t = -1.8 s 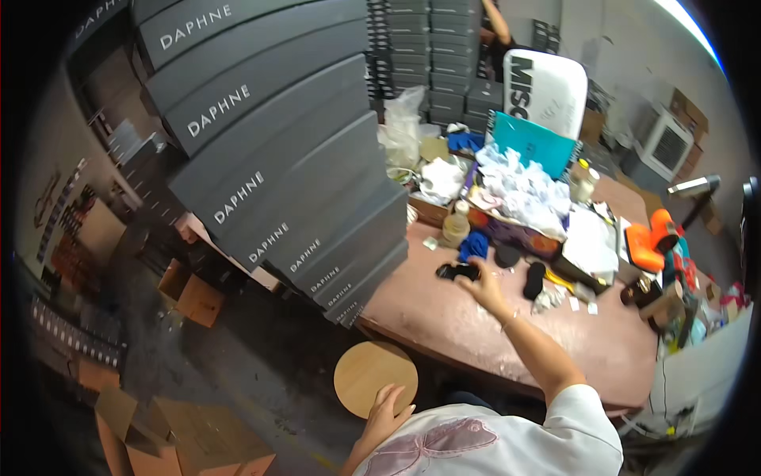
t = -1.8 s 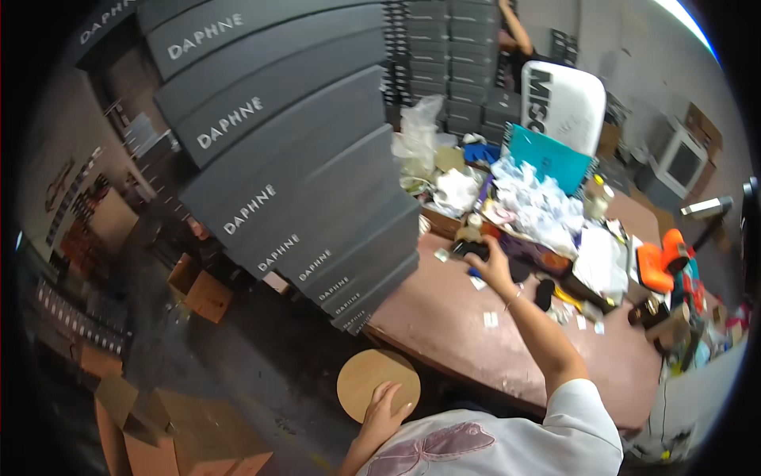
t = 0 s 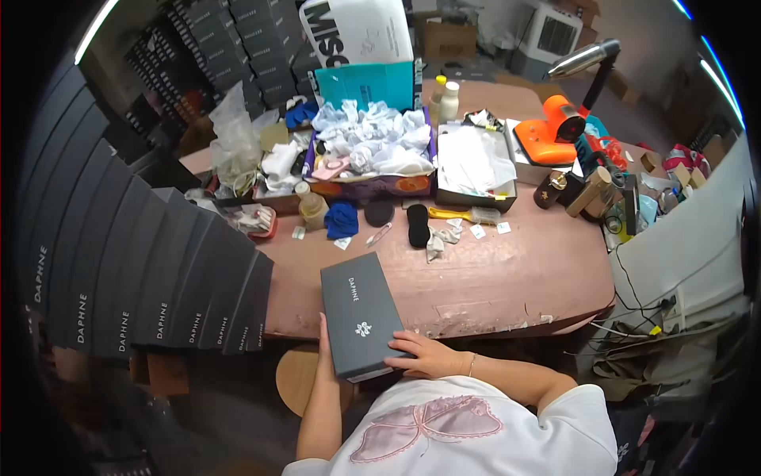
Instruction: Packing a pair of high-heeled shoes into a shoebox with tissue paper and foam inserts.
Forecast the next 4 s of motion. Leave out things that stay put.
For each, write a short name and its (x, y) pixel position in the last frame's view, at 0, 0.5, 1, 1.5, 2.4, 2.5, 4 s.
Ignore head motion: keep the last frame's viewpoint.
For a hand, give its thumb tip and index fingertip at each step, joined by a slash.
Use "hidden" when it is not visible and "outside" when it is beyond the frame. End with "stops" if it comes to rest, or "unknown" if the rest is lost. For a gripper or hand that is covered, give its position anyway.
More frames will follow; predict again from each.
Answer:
gray Daphne shoebox lid: (360, 314) (382, 293) (380, 284) (374, 281) (390, 257) (389, 258) (311, 302)
gray shoebox base with white interior: (367, 333) (375, 316) (375, 309) (376, 305) hidden hidden (403, 292)
left hand: (324, 311)/(352, 307) (347, 309)/(327, 311) (340, 301)/(325, 307) (343, 297)/(326, 306) (375, 295)/(366, 296) (378, 295)/(371, 297) (313, 353)/(301, 357)
right hand: (410, 370)/(392, 356) (429, 287)/(426, 282) (422, 274)/(424, 273) (427, 277)/(427, 273) (427, 302)/(429, 308) (430, 300)/(433, 309) (423, 355)/(419, 339)

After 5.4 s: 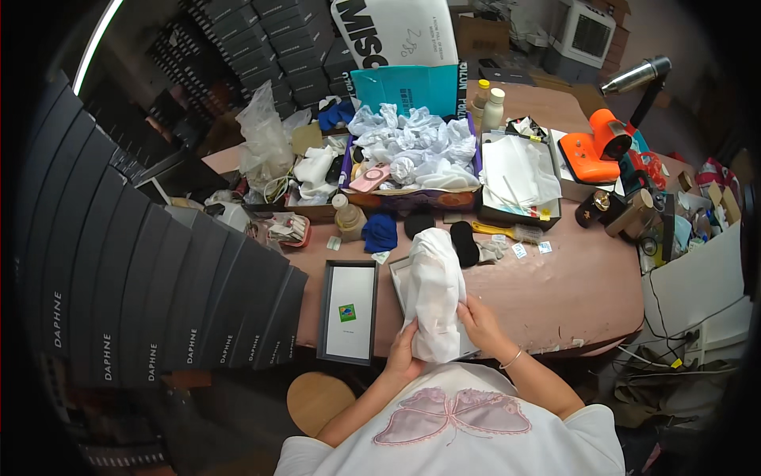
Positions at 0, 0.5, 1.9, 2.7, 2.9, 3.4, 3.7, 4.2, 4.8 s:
rose-gold high-heeled sandal: (435, 297) (400, 300) (453, 279) (345, 301) (318, 286) (310, 276) stops
white tissue shoe bag: (435, 294) (410, 285) (314, 298) (330, 310) stops
white tissue shoe bag: (418, 310) (418, 310) (418, 310) (418, 310) (418, 310) (389, 286) (405, 284) (417, 278) (391, 253)
white foam insert: hidden hidden (464, 276) (472, 247) stops
left hand: (415, 319)/(425, 311) (392, 301)/(403, 293) (225, 319)/(239, 300) (358, 293)/(369, 291) (332, 282)/(320, 272) (387, 283)/(366, 270) (376, 274)/(383, 258) (403, 255)/(418, 254) (372, 226)/(397, 237)
right hand: (460, 302)/(454, 299) (427, 361)/(431, 355) (500, 283)/(494, 281) (447, 326)/(446, 319) (410, 327)/(416, 311) (410, 329)/(415, 304) (417, 307)/(424, 285) (439, 283)/(456, 282) (428, 278)/(445, 279)

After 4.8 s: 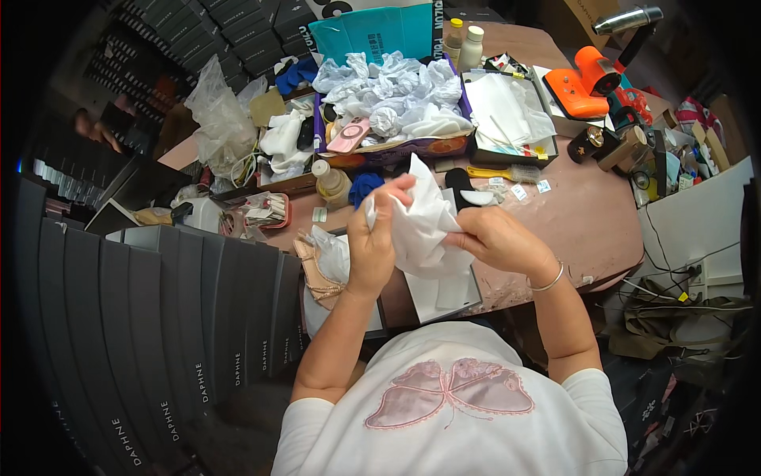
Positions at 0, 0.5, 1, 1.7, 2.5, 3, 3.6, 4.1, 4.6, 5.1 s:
rose-gold high-heeled sandal: hidden hidden (385, 245) (397, 273) (386, 278) (409, 304) (420, 304) (415, 294) (423, 287) (430, 268)
white tissue shoe bag: (419, 226) (411, 253) (306, 254) (312, 260) stops
white foam insert: hidden hidden hidden (414, 299) (405, 286) (415, 322) (419, 329) (422, 334) (422, 335) (435, 289)
left hand: (381, 194)/(411, 201) (405, 225)/(393, 206) (354, 288)/(343, 276) (363, 248)/(398, 235) (390, 274)/(386, 254) (399, 280)/(428, 277) (413, 285)/(443, 289) (403, 276)/(433, 275) (407, 272)/(442, 274) (338, 278)/(294, 268)
right hand: (449, 241)/(466, 239) (459, 225)/(457, 226) (410, 261)/(399, 231) (430, 297)/(423, 256) (414, 299)/(414, 267) (429, 337)/(416, 314) (408, 354)/(412, 335) (436, 342)/(427, 324) (444, 337)/(437, 319) (456, 257)/(463, 229)

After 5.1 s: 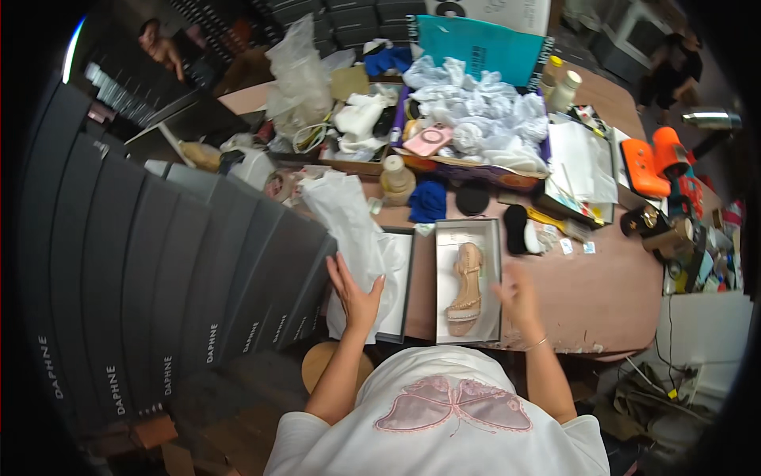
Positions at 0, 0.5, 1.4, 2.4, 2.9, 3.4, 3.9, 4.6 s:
rose-gold high-heeled sandal: hidden (355, 265) (404, 272) (439, 317) (444, 314) (435, 310) (436, 306) (437, 301)
white tissue shoe bag: (354, 244) (442, 255) (462, 255) stops
white foam insert: (531, 238) (467, 267) (434, 307) (441, 336) (436, 338) (431, 341) (433, 339) hidden
left hand: (376, 276)/(338, 253) (418, 290)/(410, 273) (402, 292)/(406, 263) (427, 303)/(446, 301) (434, 306)/(449, 297) (411, 294)/(441, 299) (412, 288)/(443, 292) (388, 280)/(398, 269)
right hand: (492, 291)/(507, 266) (472, 277)/(467, 253) (443, 319)/(434, 279) (444, 348)/(446, 324) (430, 353)/(438, 341) (455, 355)/(458, 331) (458, 357)/(462, 333) (462, 325)/(467, 298)

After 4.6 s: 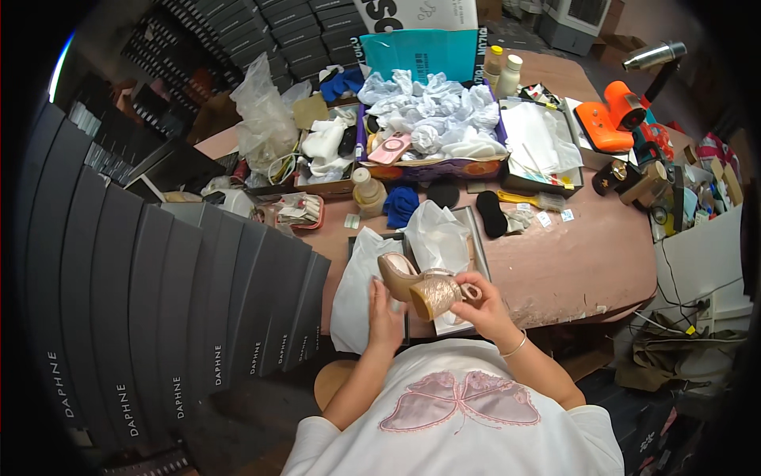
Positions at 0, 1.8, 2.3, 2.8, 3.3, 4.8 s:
rose-gold high-heeled sandal: (422, 288) (407, 295) (417, 289) (441, 288) (505, 281) (529, 273)
rose-gold high-heeled sandal: (471, 264) (471, 264) (471, 264) (471, 264) hidden (451, 277)
white tissue shoe bag: (439, 239) (439, 239) (439, 239) (439, 239) (439, 239) (416, 258)
left hand: (374, 281)/(384, 272) (404, 276)/(444, 269) (414, 266)/(445, 263) (440, 267)/(480, 269) (504, 277)/(536, 287) (394, 277)/(393, 270)
right hand: (452, 307)/(451, 281) (435, 363)/(432, 324) (435, 361)/(439, 316) (457, 360)/(464, 320) (524, 342)/(533, 321) (455, 265)/(460, 255)

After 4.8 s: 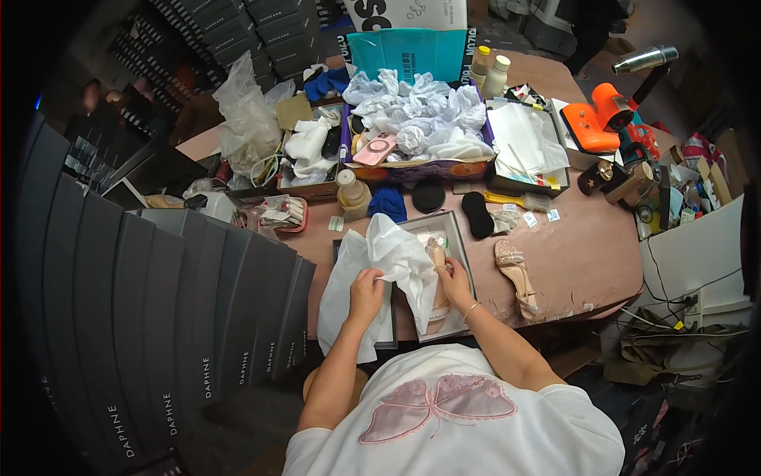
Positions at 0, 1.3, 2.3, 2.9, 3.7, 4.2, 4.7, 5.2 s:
rose-gold high-heeled sandal: (438, 280) (511, 269) (570, 350) (474, 371) (452, 309) (485, 281) (446, 257) (431, 292)
white tissue shoe bag: (402, 262) (376, 285) (486, 279) (417, 315) (448, 302) (474, 279) (442, 256) (428, 290)
left hand: (380, 281)/(379, 274) (416, 332)/(410, 312) (477, 293)/(473, 292) (381, 329)/(384, 317) (462, 380)/(484, 372) (431, 324)/(413, 297) (443, 311)/(431, 292) (371, 259)/(364, 244)
right hand: (441, 267)/(445, 257) (511, 311)/(505, 287) (564, 350)/(540, 352) (474, 353)/(461, 335) (452, 295)/(443, 280) (470, 284)/(450, 275) (468, 283)/(452, 267) (453, 308)/(465, 274)

